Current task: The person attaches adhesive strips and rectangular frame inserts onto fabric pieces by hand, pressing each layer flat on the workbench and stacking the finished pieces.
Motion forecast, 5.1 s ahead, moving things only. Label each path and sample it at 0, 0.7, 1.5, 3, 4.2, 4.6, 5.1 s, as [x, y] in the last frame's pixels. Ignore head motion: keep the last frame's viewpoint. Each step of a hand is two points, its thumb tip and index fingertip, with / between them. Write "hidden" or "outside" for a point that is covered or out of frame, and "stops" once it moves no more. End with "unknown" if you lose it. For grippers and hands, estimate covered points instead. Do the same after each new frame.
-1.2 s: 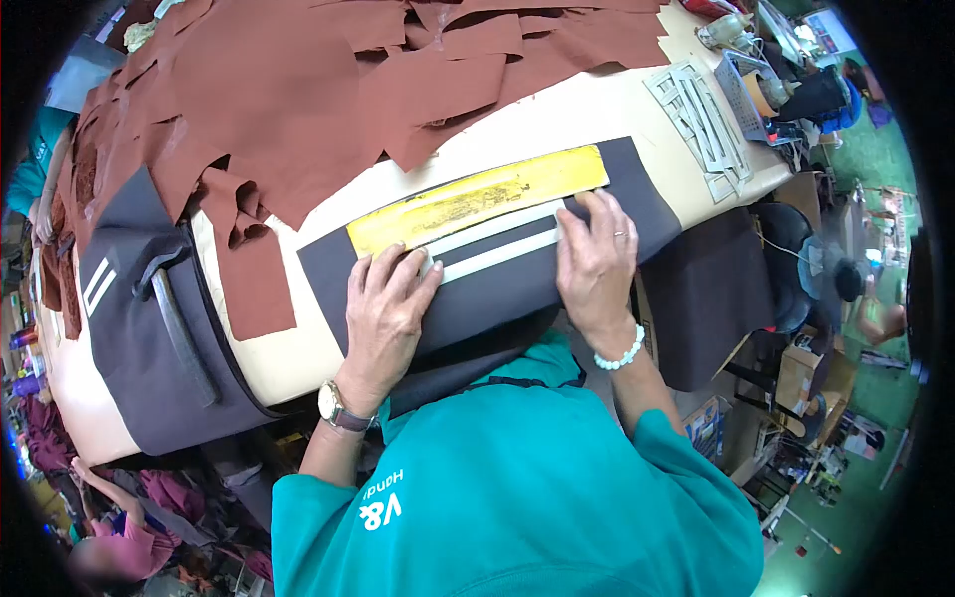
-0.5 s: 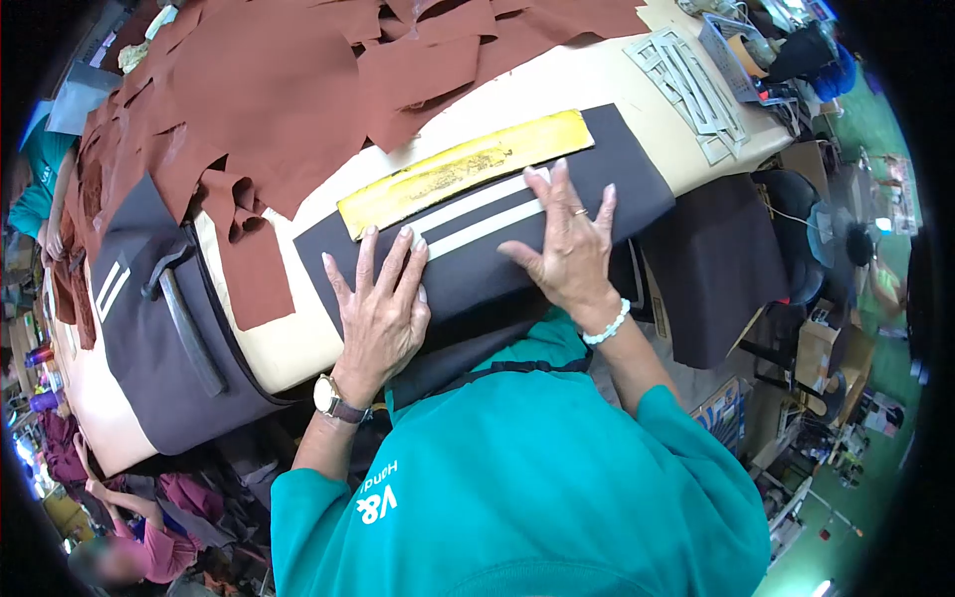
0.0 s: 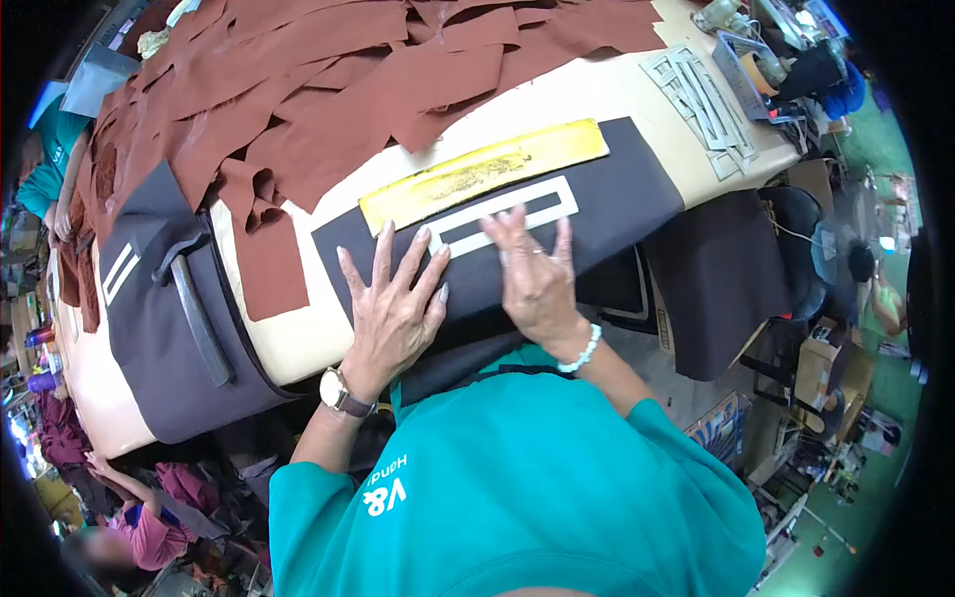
dark grey fabric panel: [492, 266] [492, 266] [461, 258] [160, 324] [148, 344] stops
white rectangular frame insert: [500, 216] [500, 216] [457, 235] [118, 272] stops
yellow template strip: [485, 172] [511, 162] [660, 120] stops
hammer: [193, 306] [193, 306] [193, 306] hidden [219, 270] [184, 336] [201, 327]
left hand: [437, 295]/[443, 255] [396, 287]/[373, 252] [367, 326]/[353, 290] [130, 263]/[112, 273] [146, 242]/[119, 258] [145, 241]/[121, 254] [234, 360]/[192, 379]
right hand: [512, 254]/[517, 201] [530, 184]/[528, 151] [632, 182]/[639, 175] [174, 225]/[164, 205] [204, 196]/[160, 166] [164, 262]/[133, 243] [271, 207]/[249, 171]

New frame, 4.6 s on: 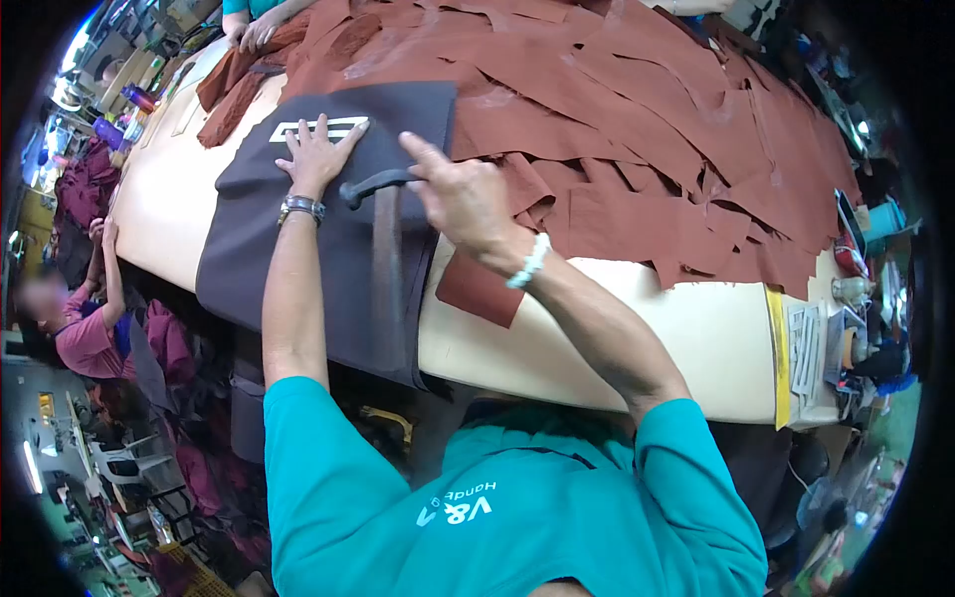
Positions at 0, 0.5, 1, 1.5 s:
left hand: [364, 131]/[320, 115] [390, 314]/[322, 291] [412, 329]/[351, 311] [279, 255]/[250, 248]
right hand: [420, 180]/[408, 134] [569, 243]/[578, 202] [568, 338]/[572, 309] [428, 300]/[429, 270]

